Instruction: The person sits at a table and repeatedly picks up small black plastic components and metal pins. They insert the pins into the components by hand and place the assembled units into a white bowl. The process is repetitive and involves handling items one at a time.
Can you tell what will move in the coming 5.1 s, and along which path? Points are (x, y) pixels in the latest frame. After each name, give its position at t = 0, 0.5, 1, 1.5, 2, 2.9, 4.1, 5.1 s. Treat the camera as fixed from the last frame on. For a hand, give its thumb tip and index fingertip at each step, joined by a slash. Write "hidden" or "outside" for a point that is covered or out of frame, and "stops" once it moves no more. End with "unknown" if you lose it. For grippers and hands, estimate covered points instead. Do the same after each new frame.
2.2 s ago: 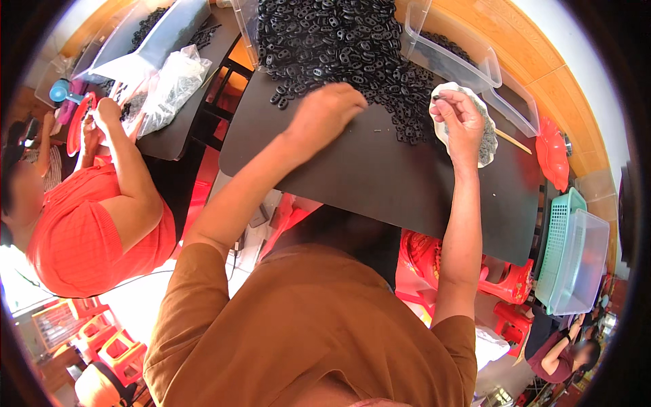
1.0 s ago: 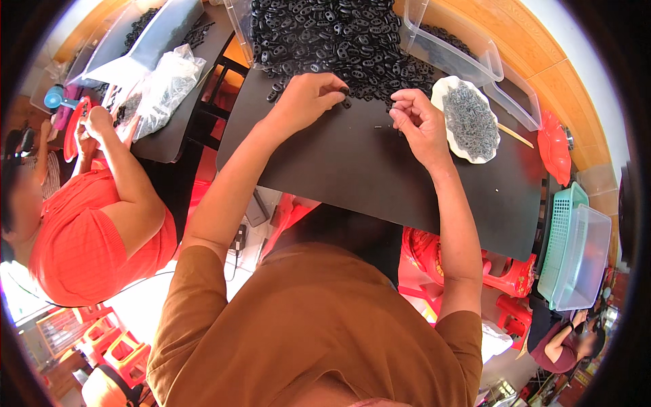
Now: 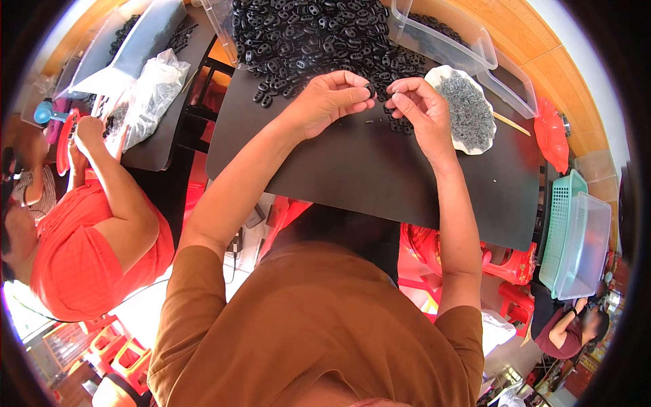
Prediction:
small black plastic insert with metal pin: (389, 96) (382, 99) (379, 101) (378, 104) (380, 115) (382, 136) hidden (379, 136)
black oval plastic housing: (370, 91) (370, 90) (374, 94) (375, 102) (377, 114) (380, 136) hidden (377, 135)
left hand: (361, 90)/(367, 85) (363, 91)/(373, 79) (367, 94)/(373, 86) (368, 102)/(375, 96) (369, 113)/(373, 109) (375, 136)/(379, 132) (373, 142)/(373, 141) (367, 137)/(367, 133)
right hand: (394, 95)/(393, 90) (385, 103)/(385, 98) (380, 107)/(384, 97) (378, 113)/(384, 101) (375, 122)/(383, 111) (384, 142)/(387, 136) (384, 148)/(386, 148) (375, 144)/(379, 132)

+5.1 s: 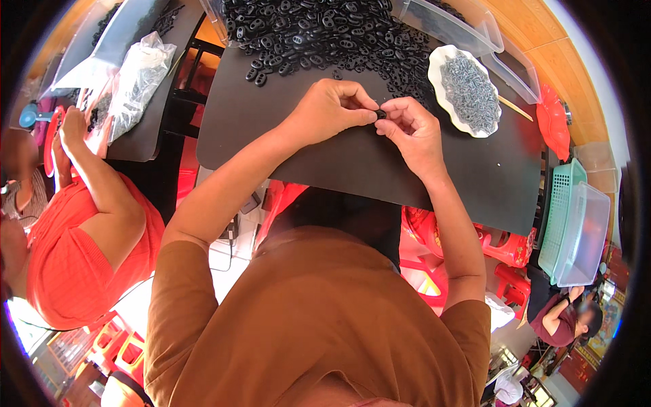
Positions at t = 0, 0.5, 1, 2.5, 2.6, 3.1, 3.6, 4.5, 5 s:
small black plastic insert with metal pin: (382, 115) (383, 114) (383, 114) hidden hidden (402, 124) (402, 127) (380, 108) (381, 115)
black oval plastic housing: (380, 114) (381, 113) (381, 113) (372, 92) (371, 90) (370, 87) (370, 89) (379, 99) (379, 114)
left hand: (369, 116)/(370, 112) (370, 113)/(371, 110) (371, 114)/(372, 110) (367, 95)/(375, 86) (367, 93)/(374, 85) (364, 90)/(373, 81) (365, 92)/(375, 82) (372, 101)/(380, 92) (371, 114)/(375, 108)
right hand: (378, 124)/(382, 111) (379, 120)/(384, 110) (378, 120)/(383, 109) (392, 117)/(392, 113) (390, 119)/(390, 116) (402, 129)/(397, 116) (403, 134)/(401, 123) (384, 111)/(386, 107) (378, 119)/(385, 112)

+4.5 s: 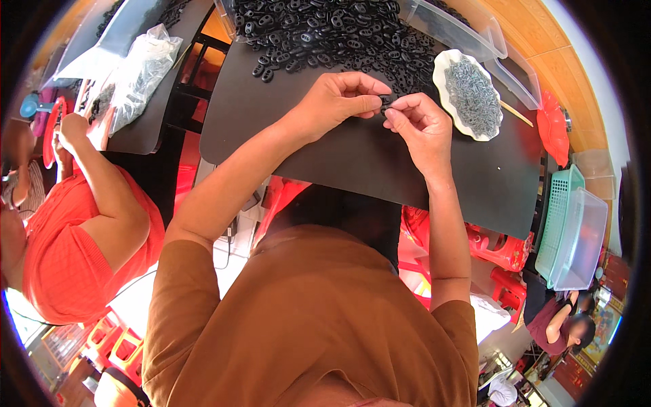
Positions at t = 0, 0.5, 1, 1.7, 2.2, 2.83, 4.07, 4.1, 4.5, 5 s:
small black plastic insert with metal pin: (386, 109) (386, 115) (386, 123) (384, 125) (398, 112) hidden hidden hidden hidden hidden
black oval plastic housing: (384, 100) (384, 114) (385, 122) (383, 125) (398, 112) hidden hidden hidden hidden hidden
left hand: (378, 101)/(386, 93) (376, 114)/(380, 109) (377, 120)/(380, 116) (377, 123)/(377, 120) (373, 111)/(376, 104) (374, 108)/(373, 100) (386, 84)/(384, 81) (386, 85)/(384, 82) (385, 78)/(385, 77) (381, 82)/(383, 80)
right hand: (389, 112)/(392, 107) (383, 119)/(390, 113) (386, 128)/(392, 119) (386, 127)/(391, 125) (402, 118)/(401, 106) (445, 39)/(445, 31) (395, 84)/(396, 80) (395, 84)/(395, 80) (397, 77)/(395, 70) (396, 85)/(393, 75)

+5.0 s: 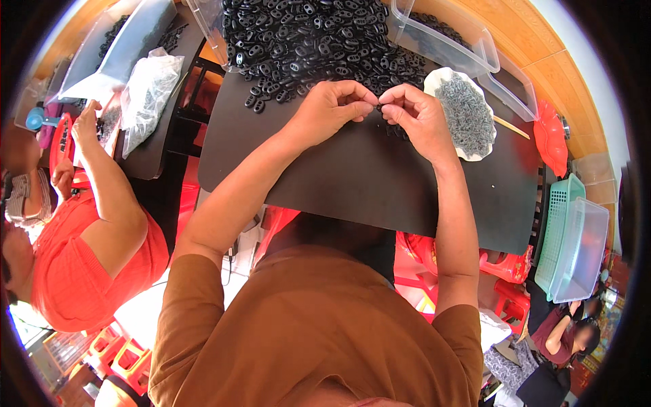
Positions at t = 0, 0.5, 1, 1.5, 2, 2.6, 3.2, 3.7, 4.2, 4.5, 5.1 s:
small black plastic insert with metal pin: (379, 106) (377, 112) (377, 115) (376, 116) (372, 117) (367, 117) (367, 112) (369, 110) (365, 108) stops
black oval plastic housing: hidden hidden hidden hidden hidden hidden (312, 89) (336, 85) (350, 101) (358, 107) (357, 102)
left hand: (369, 108)/(372, 105) (369, 111)/(372, 104) (368, 111)/(372, 106) (369, 113)/(372, 108) (365, 120)/(370, 115) (297, 102)/(298, 95) (307, 93)/(312, 82) (333, 86)/(338, 79) (346, 104)/(354, 93) (351, 109)/(357, 103) (348, 106)/(353, 97)
right hand: (385, 110)/(381, 100) (384, 115)/(386, 108) (380, 117)/(387, 110) (379, 118)/(386, 111) (372, 124)/(382, 115) (372, 124)/(365, 112) (372, 116)/(368, 107) (371, 115)/(368, 102) (368, 114)/(367, 100) stops

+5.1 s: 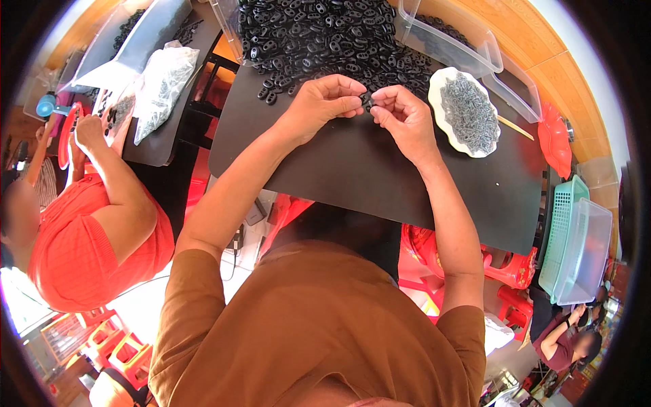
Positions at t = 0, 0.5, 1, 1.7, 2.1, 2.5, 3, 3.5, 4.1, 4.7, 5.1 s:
small black plastic insert with metal pin: (371, 102) (370, 104) (369, 107) (367, 115) stops
black oval plastic housing: (365, 98) (365, 100) (366, 107) (366, 115) stops
left hand: (357, 101)/(362, 92) (357, 104)/(362, 92) (360, 111)/(364, 102) (359, 115)/(362, 109) (363, 115)/(366, 108) (364, 117)/(366, 112) (362, 117)/(363, 114) stops
right hand: (373, 111)/(374, 100) (371, 113)/(374, 103) (369, 115)/(373, 104) (371, 122)/(374, 113) (373, 120)/(376, 113) (375, 123)/(375, 115) stops

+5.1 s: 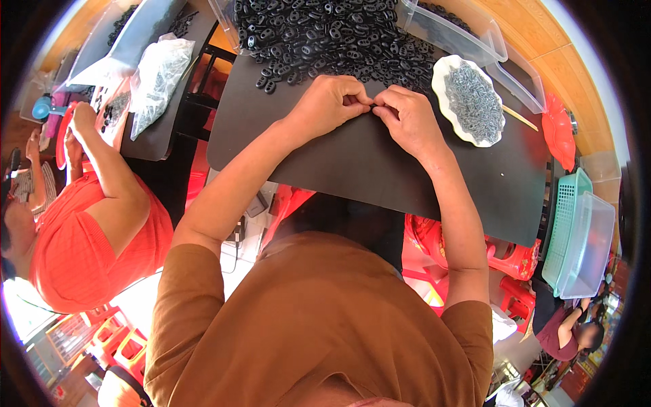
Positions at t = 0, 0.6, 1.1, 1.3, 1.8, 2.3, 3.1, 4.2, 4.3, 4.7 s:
left hand: (367, 108)/(365, 104) (361, 94)/(362, 88) (331, 76)/(333, 71) (326, 65)/(327, 59) (315, 66)/(320, 58) (338, 70)/(343, 61) (442, 88)/(444, 88) (449, 89)/(454, 89) stops
right hand: (377, 109)/(379, 106) (390, 102)/(392, 97) (436, 11)/(439, 1) (356, 79)/(354, 68) (370, 97)/(372, 92) (374, 109)/(371, 105) (359, 109)/(350, 96) (364, 114)/(344, 95) stops

